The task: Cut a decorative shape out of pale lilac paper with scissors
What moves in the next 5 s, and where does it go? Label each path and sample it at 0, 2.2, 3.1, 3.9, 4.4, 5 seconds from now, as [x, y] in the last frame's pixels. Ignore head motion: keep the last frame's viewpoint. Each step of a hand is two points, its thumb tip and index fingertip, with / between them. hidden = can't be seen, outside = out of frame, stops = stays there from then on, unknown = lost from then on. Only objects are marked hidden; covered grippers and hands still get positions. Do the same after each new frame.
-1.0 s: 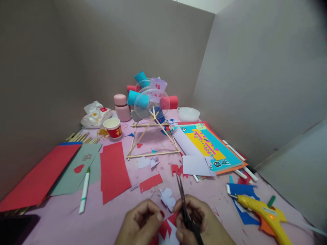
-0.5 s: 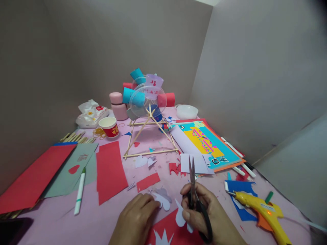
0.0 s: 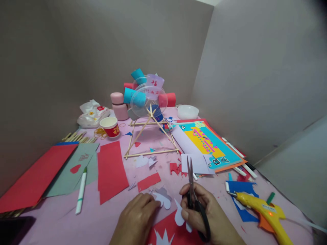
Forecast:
black-handled scissors: [192, 196] [171, 213] stops
pale lilac paper cutout: [180, 216] [164, 216] hidden [163, 215] stops
right hand: [176, 218]/[181, 198] [171, 240]/[165, 215] [174, 238]/[168, 216] [176, 237]/[168, 215] stops

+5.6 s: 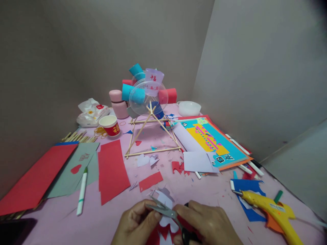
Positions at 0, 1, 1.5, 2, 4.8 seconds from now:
black-handled scissors: [174, 216] [175, 217] [183, 214] [187, 200] [186, 203]
right hand: [179, 239]/[173, 216] [178, 237]/[174, 218] outside/[167, 214] [175, 223]/[175, 201] [173, 224]/[176, 200]

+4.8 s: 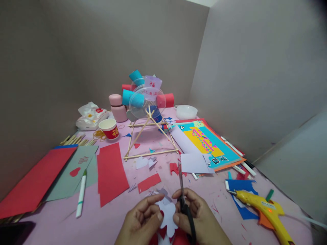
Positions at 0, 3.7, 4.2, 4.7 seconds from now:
black-handled scissors: [183, 202] [171, 214] stops
right hand: [171, 222]/[173, 199] [175, 237]/[168, 216] [175, 236]/[170, 216] [174, 235]/[171, 217]

